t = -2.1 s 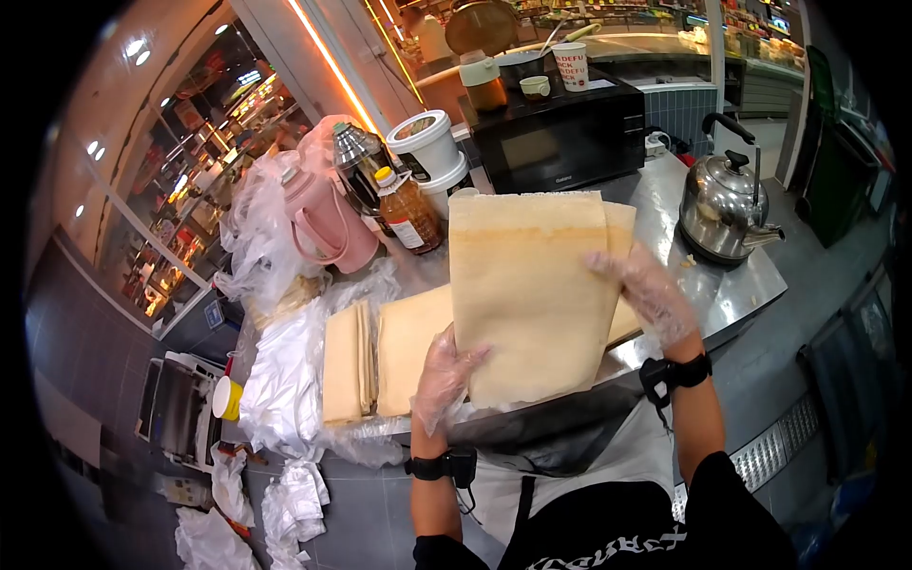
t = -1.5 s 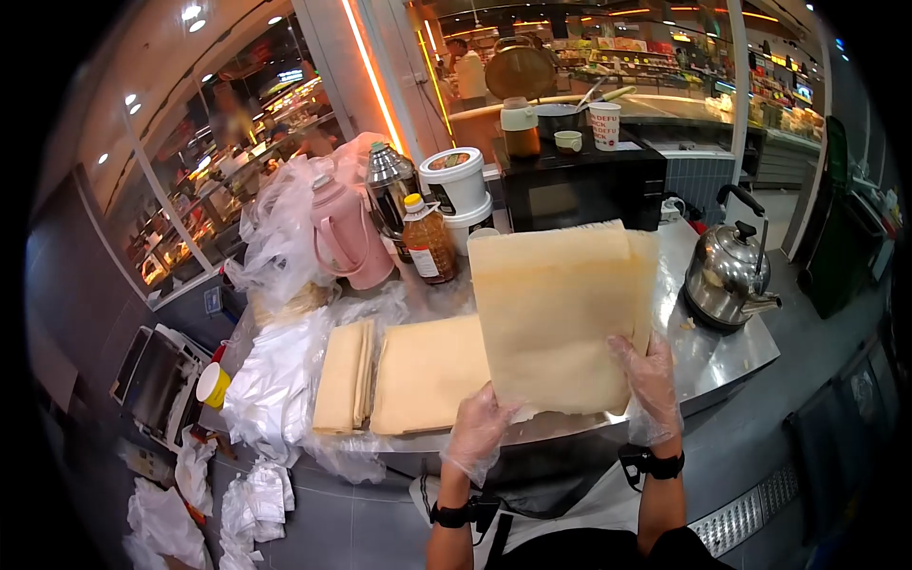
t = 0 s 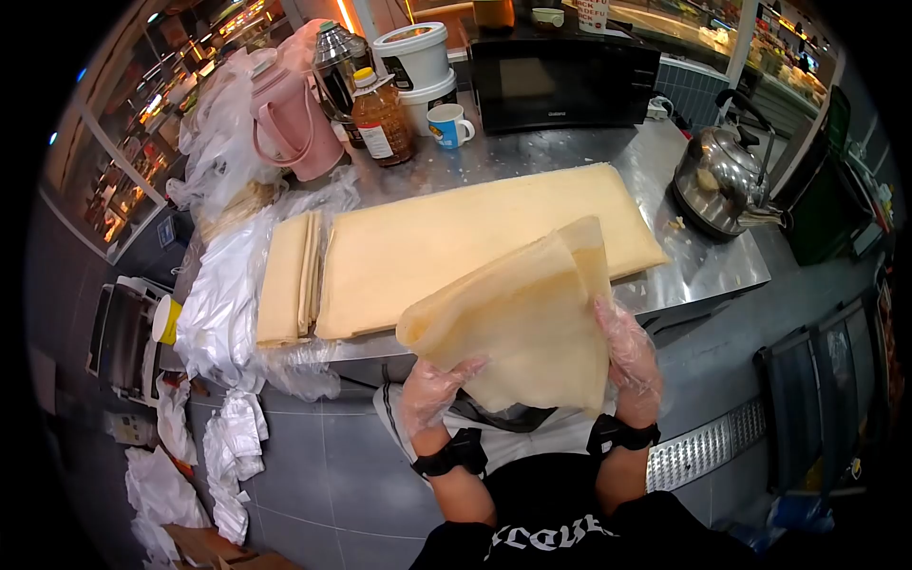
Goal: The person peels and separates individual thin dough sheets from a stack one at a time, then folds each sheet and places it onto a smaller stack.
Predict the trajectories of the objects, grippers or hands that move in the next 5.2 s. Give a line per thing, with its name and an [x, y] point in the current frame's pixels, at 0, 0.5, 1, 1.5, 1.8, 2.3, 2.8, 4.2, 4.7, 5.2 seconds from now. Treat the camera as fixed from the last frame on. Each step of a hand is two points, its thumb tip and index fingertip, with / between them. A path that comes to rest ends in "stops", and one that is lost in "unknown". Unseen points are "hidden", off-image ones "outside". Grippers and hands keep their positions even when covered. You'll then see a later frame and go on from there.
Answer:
thin pale dough sheet: [516, 321] [521, 333] [517, 266] [456, 318] [448, 327] [498, 320] [540, 290] [570, 340] [576, 334] [534, 291]
left hand: [474, 366]/[464, 332] [472, 354]/[467, 330] [519, 310]/[516, 295] [450, 319]/[453, 288] [450, 319]/[449, 268] [502, 279]/[480, 258] [506, 330]/[503, 320] [541, 311]/[538, 292] [559, 382]/[552, 364] [531, 368]/[527, 352]
right hand: [599, 300]/[572, 295] [578, 302]/[571, 284] [534, 311]/[569, 268] [489, 348]/[486, 291] [492, 370]/[481, 331] [512, 313]/[502, 298] [587, 287]/[563, 279] [602, 298]/[587, 289] [649, 289]/[631, 290] [573, 293]/[568, 293]

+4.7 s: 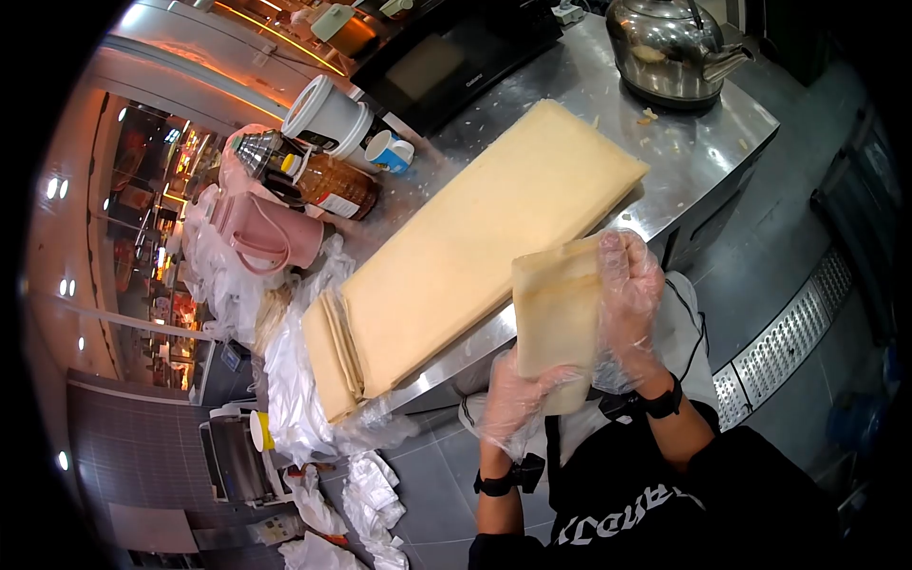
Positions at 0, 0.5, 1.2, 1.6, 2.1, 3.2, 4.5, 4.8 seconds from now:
thin pale dough sheet: [557, 316] [501, 290] [519, 324] [556, 329] [517, 309] [494, 278] [502, 280] [503, 280]
small stack of folded dough sheets: [333, 355] [333, 355] [333, 355] [333, 355] [333, 355] [333, 355] [325, 346] [328, 335]
left hand: [570, 365]/[562, 346] [539, 359]/[530, 345] [517, 348]/[517, 344] [522, 319]/[519, 333] [442, 316]/[459, 325] [344, 360]/[346, 364] [352, 368]/[325, 370] [353, 353]/[308, 358]
right hand: [605, 238]/[590, 245] [524, 284]/[532, 277] [542, 283]/[547, 297] [582, 253]/[576, 275] [531, 295]/[538, 303] [521, 281]/[522, 298] [518, 290]/[519, 284] [522, 291]/[526, 278]

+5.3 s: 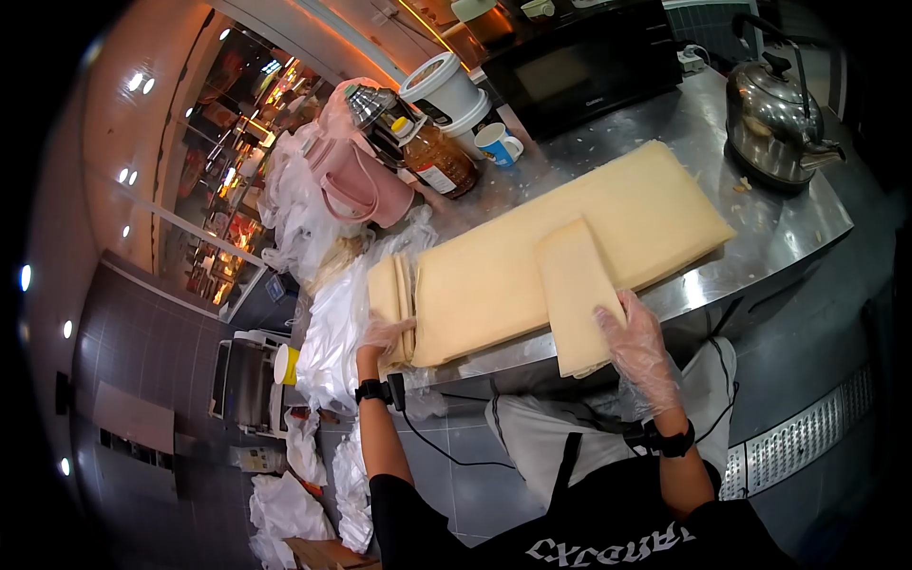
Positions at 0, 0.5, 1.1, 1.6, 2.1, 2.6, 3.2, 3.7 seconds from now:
thin pale dough sheet: [580, 296] [580, 297] [459, 319] [378, 318] [381, 309] [390, 310] stops
left hand: [413, 325]/[382, 317] [400, 313]/[359, 309] [434, 313]/[436, 299] [365, 315]/[361, 321] [405, 315]/[358, 303] [356, 312]/[355, 305] [404, 319]/[364, 306] [399, 315]/[371, 306]
right hand: [603, 311]/[607, 302] [604, 310]/[609, 300] [501, 416]/[496, 398] [538, 363]/[539, 353] [521, 372]/[520, 363] [565, 320]/[567, 314] [575, 311]/[581, 289] [357, 287]/[356, 271]

